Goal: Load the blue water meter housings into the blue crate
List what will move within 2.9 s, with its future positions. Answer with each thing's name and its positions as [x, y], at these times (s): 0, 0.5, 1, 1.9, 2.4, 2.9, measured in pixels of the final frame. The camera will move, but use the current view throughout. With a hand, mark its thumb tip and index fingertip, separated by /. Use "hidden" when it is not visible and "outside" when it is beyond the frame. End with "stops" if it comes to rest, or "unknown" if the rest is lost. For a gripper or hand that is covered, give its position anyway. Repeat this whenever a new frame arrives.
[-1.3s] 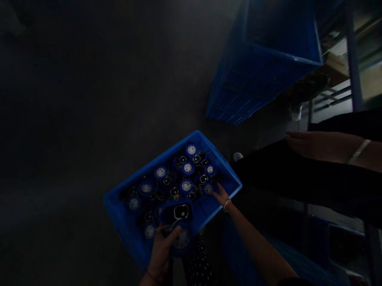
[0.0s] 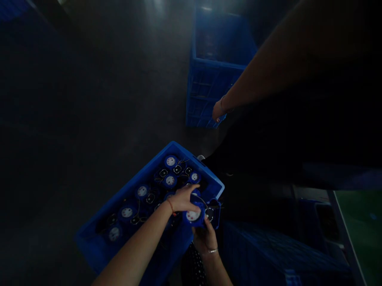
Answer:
blue water meter housing: [201, 211] [203, 181] [200, 180] stops
left hand: [198, 209]/[200, 192] [170, 216]/[169, 216] [196, 177]/[192, 179] stops
right hand: [204, 214]/[201, 211] [206, 183]/[201, 183] [202, 181]/[197, 181] [199, 190]/[200, 191] [208, 187]/[208, 188] [208, 184]/[209, 184]

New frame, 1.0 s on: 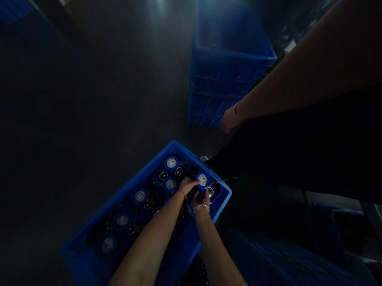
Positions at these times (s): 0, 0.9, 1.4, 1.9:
right hand: [207, 186]/[201, 185] [204, 196]/[204, 197] [213, 192]/[214, 194] [213, 189]/[214, 188]

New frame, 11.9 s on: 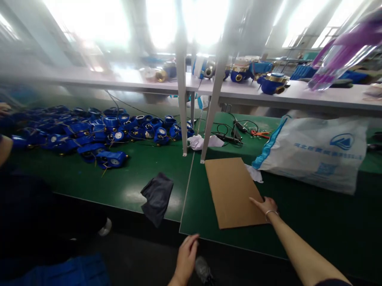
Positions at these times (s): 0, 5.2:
brown cardboard sheet: [234, 191] outside
left hand: [205, 228]/[204, 223] outside
right hand: [250, 198]/[263, 196] outside

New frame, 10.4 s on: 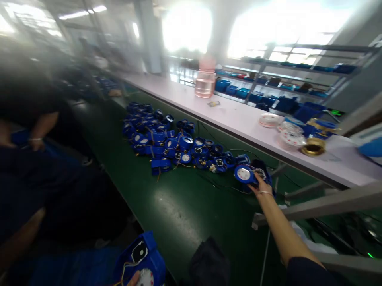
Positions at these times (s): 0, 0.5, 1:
blue water meter housing: [249, 175] [159, 278] hidden

